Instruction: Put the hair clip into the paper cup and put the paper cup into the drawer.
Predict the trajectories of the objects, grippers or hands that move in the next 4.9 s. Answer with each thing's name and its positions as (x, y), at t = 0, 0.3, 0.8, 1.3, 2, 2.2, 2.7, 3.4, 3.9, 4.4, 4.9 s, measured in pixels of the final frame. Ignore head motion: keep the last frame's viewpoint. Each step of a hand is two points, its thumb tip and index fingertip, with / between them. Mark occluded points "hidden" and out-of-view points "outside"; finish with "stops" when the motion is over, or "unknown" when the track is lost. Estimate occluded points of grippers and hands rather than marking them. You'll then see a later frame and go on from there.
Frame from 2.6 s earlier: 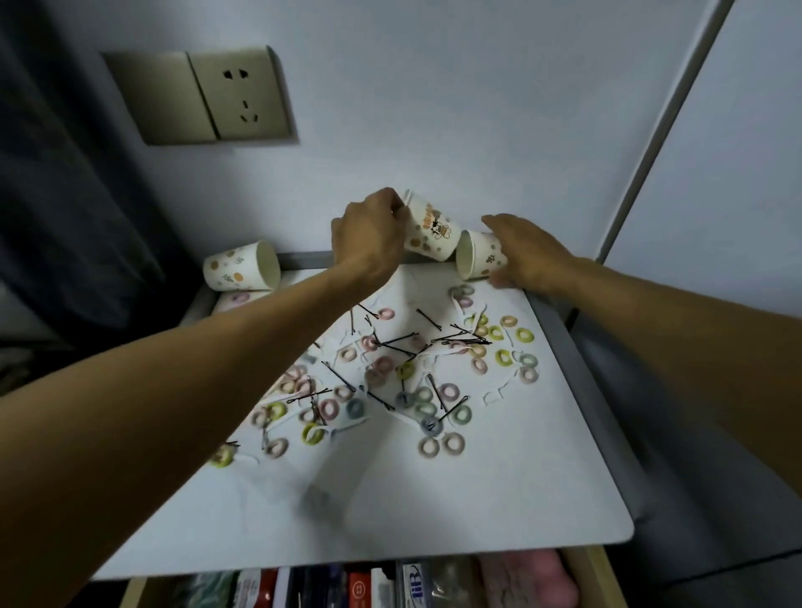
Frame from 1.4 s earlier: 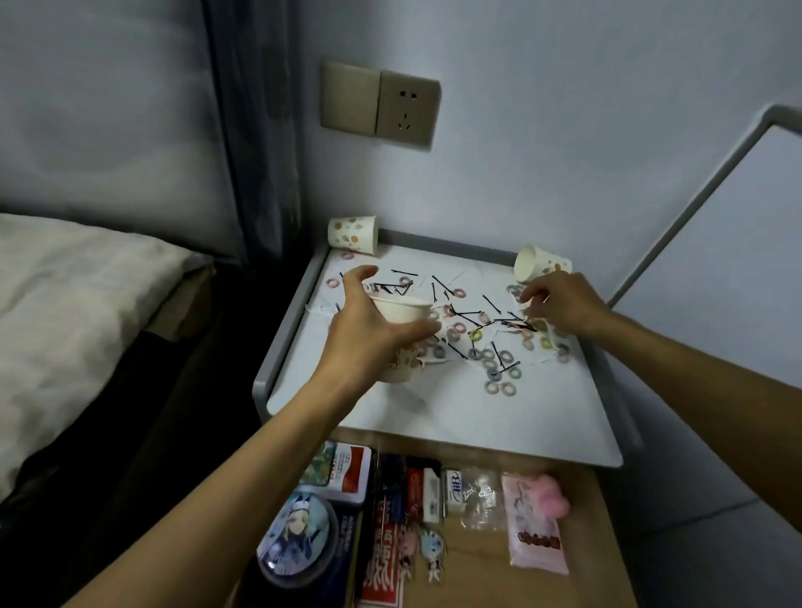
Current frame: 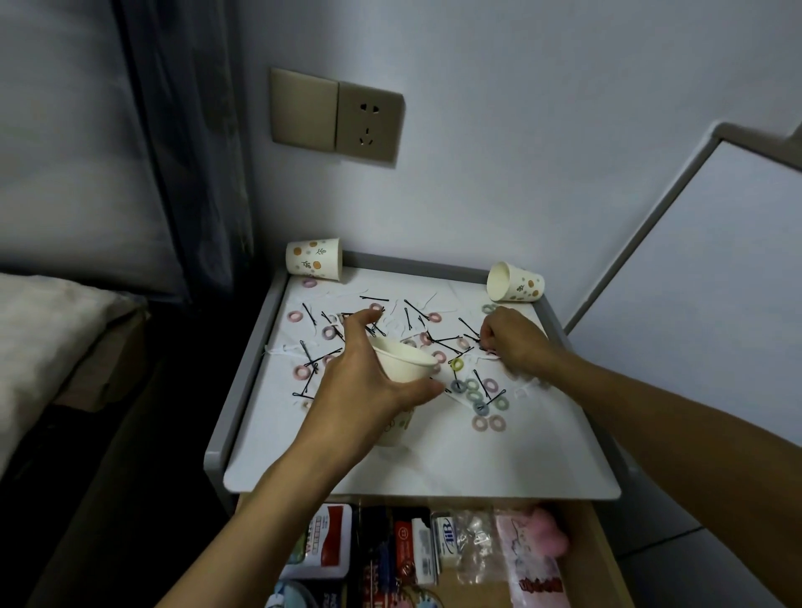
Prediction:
white patterned paper cup: (399, 376) (391, 367) (388, 360) (402, 369) (382, 349) (388, 351) (375, 342) (375, 343) (372, 343) (381, 344) (382, 347)
black hair clips: (481, 345) (482, 326) (447, 312) (409, 350) hidden hidden hidden hidden hidden hidden hidden
black hair clips: (469, 326) (469, 326) (469, 326) (469, 326) (469, 326) (469, 326) (468, 325) (446, 333) (452, 298) (394, 350) hidden
left hand: (444, 379)/(386, 303) (438, 372)/(380, 299) (434, 381)/(376, 298) (435, 401)/(390, 294) (420, 380)/(369, 285) (423, 382)/(374, 286) (410, 370)/(361, 279) (410, 369)/(359, 279) (409, 371)/(358, 284) (413, 372)/(361, 282) (419, 372)/(363, 285)
right hand: (488, 343)/(492, 349) (488, 328)/(485, 330) (455, 317)/(445, 316) (418, 356)/(403, 347) (487, 353)/(487, 352) (489, 350)/(488, 353) (465, 324)/(469, 323) (448, 339)/(447, 335) (460, 298)/(454, 301) (404, 307)/(393, 298) (498, 399)/(490, 393)

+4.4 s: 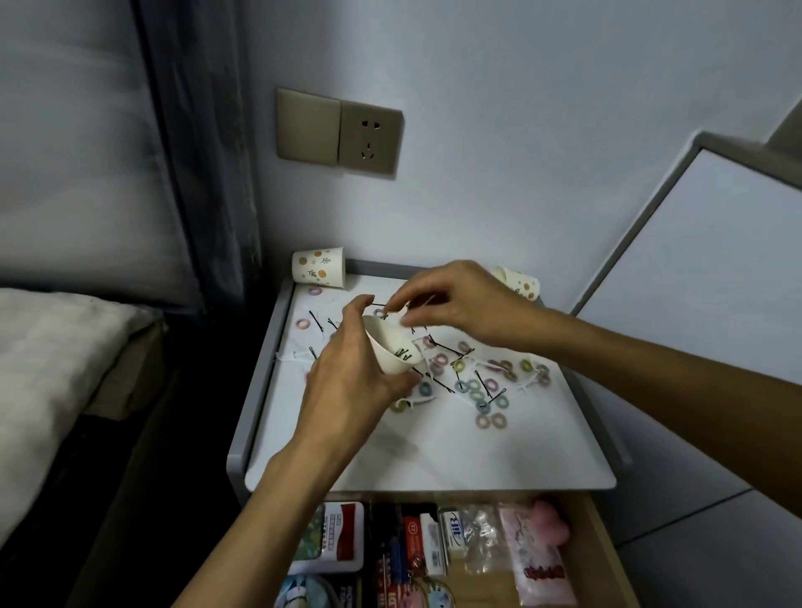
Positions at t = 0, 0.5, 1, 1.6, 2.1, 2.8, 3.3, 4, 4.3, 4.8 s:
white patterned paper cup: (391, 350) (392, 353) (390, 352) (387, 351) (385, 347) (381, 343) (388, 341) (396, 349) (416, 376) (404, 362)
black hair clips: (496, 397) (497, 397) (490, 399) (493, 365) (478, 379) (463, 354) (458, 367) (485, 340) (406, 351) hidden
left hand: (422, 375)/(371, 292) (428, 375)/(374, 296) (424, 376)/(374, 297) (423, 376)/(373, 295) (420, 371)/(369, 292) (416, 367)/(364, 286) (425, 367)/(372, 285) (429, 382)/(380, 295) (447, 400)/(404, 307) (431, 394)/(389, 300)
right hand: (412, 315)/(401, 306) (499, 398)/(492, 392) (496, 395)/(493, 399) (504, 373)/(501, 368) (468, 374)/(495, 370) (469, 362)/(468, 364) (461, 374)/(471, 372) (492, 334)/(481, 336) (423, 355)/(409, 361) (465, 352)/(453, 344)

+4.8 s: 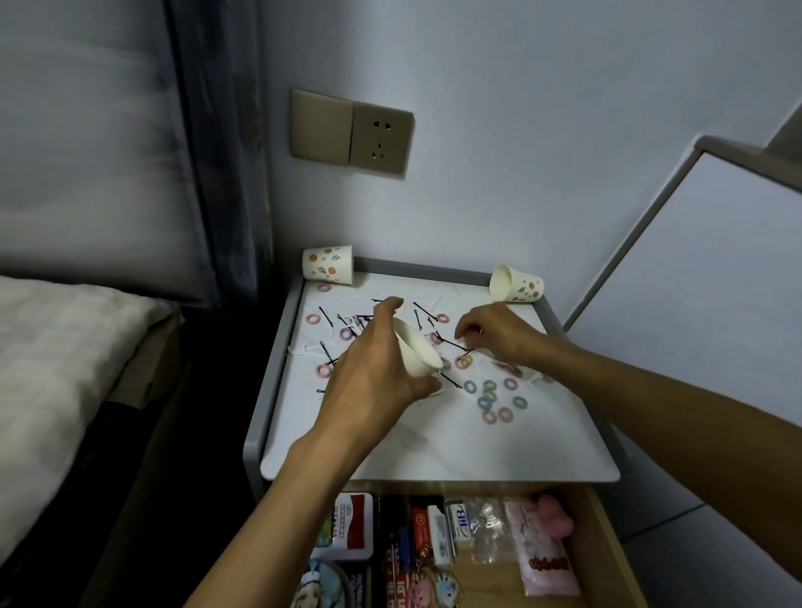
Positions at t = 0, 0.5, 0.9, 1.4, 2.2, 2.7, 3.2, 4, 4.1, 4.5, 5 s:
white patterned paper cup: (416, 353) (415, 351) (417, 350) (404, 342) (387, 331) (386, 332) (397, 334) (383, 327) (380, 325) (358, 320) (331, 308)
black hair clips: (455, 345) (447, 339) (449, 340) (445, 336) (430, 322) (434, 329) (461, 336) (433, 297) (414, 287) (360, 317) hidden
left hand: (443, 385)/(401, 294) (444, 382)/(402, 293) (445, 381)/(403, 292) (431, 371)/(388, 285) (416, 356)/(367, 275) (416, 353)/(367, 275) (428, 359)/(380, 280) (417, 352)/(371, 279) (416, 352)/(371, 278) (397, 349)/(350, 270) (371, 331)/(317, 263)
right hand: (471, 347)/(459, 340) (474, 351)/(465, 354) (479, 348)/(474, 353) (456, 340)/(454, 335) (441, 333)/(445, 331) (464, 336)/(454, 322) (475, 348)/(483, 343) (451, 307)/(452, 310) (436, 293)/(431, 293) (393, 275)/(387, 269) (416, 314)/(421, 309)

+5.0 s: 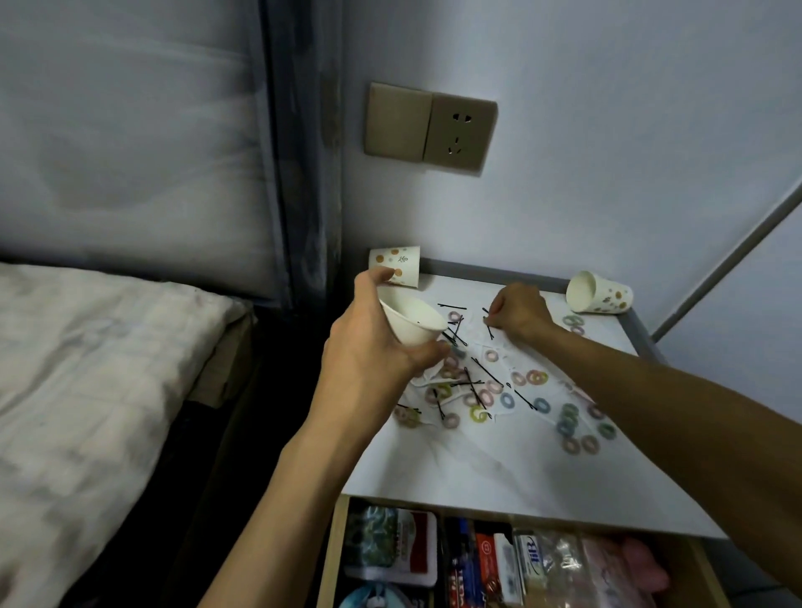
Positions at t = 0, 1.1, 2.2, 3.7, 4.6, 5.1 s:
white patterned paper cup: (411, 320) (406, 315) (390, 314) (439, 333) (423, 327) (417, 323)
black hair clips: (487, 316) (485, 307) (432, 245) hidden hidden hidden
black hair clips: (524, 399) (524, 399) (524, 399) (527, 386) (494, 358) (481, 364)
left hand: (455, 347)/(398, 269) (455, 339)/(392, 264) (436, 341)/(381, 265) (481, 362)/(426, 279) (466, 353)/(410, 277) (458, 348)/(402, 273)
right hand: (485, 322)/(491, 316) (504, 311)/(505, 321) (443, 248)/(435, 258) (553, 390)/(539, 377) (517, 366)/(505, 371) (510, 375)/(500, 369)

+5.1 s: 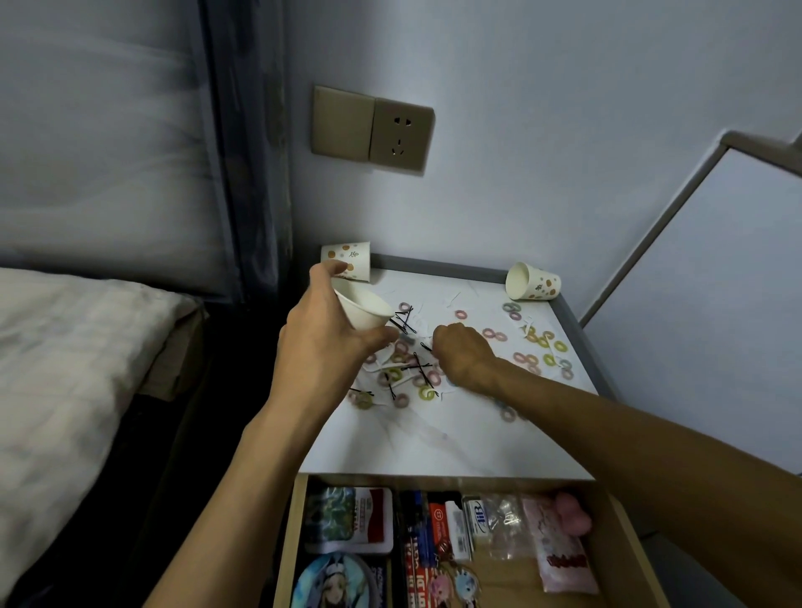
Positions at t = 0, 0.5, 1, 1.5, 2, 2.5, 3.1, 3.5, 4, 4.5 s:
white patterned paper cup: (362, 307) (360, 303) (355, 304) (378, 323) (370, 312) (370, 312) (354, 306) (352, 306) (346, 301) (345, 304)
black hair clips: (429, 349) (418, 359) (431, 331) (384, 316) hidden hidden hidden hidden hidden hidden
black hair clips: hidden hidden (421, 368) (421, 368) (421, 368) (421, 369) (408, 365) (403, 369) (395, 362) (375, 388)
left hand: (399, 328)/(347, 263) (400, 325)/(345, 260) (395, 325)/(340, 261) (416, 348)/(371, 273) (409, 340)/(360, 268) (406, 338)/(357, 265) (394, 331)/(339, 261) (391, 329)/(337, 260) (386, 325)/(329, 255) (385, 327)/(329, 257)
right hand: (455, 357)/(446, 352) (422, 361)/(428, 367) (443, 337)/(438, 349) (388, 314)/(373, 309) (441, 373)/(451, 383) (440, 377)/(440, 381) (420, 363)/(416, 362) (414, 366)/(414, 364) (400, 365)/(393, 361) (385, 381)/(387, 387)

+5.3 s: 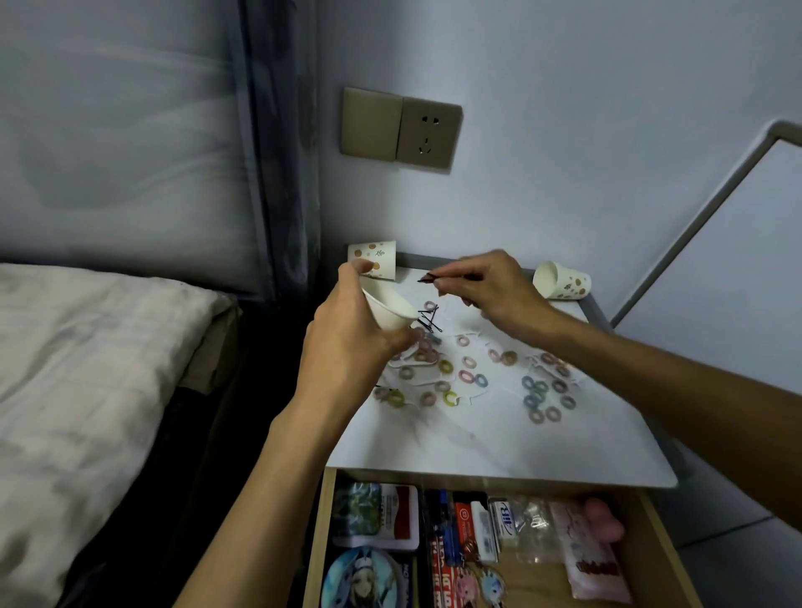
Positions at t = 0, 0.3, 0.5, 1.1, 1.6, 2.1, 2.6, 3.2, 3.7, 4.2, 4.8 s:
white patterned paper cup: (387, 308) (394, 312) (384, 307) (360, 297) (368, 295) (364, 292) (361, 293) (365, 292) (371, 292) (369, 292) (378, 294)
black hair clips: (427, 278) (389, 300) hidden hidden hidden hidden hidden hidden hidden hidden hidden
black hair clips: (429, 318) (429, 318) (429, 318) (429, 318) (422, 318) (416, 319) (418, 300) (435, 296) (448, 315) (451, 312) (386, 271)
left hand: (426, 330)/(375, 263) (430, 333)/(384, 263) (421, 329)/(373, 261) (396, 319)/(345, 248) (406, 315)/(353, 248) (402, 313)/(351, 248) (400, 312)/(349, 248) (402, 312)/(352, 248) (410, 314)/(360, 250) (408, 313)/(356, 248) (418, 317)/(368, 249)
right hand: (433, 287)/(423, 278) (394, 308)/(376, 304) (407, 261)/(396, 259) (432, 310)/(427, 313) (439, 318)/(438, 320) (428, 314)/(428, 307) (427, 303)/(431, 312) (437, 293)/(439, 300) (451, 319)/(459, 316) (458, 305)/(464, 309) (395, 273)/(384, 268)

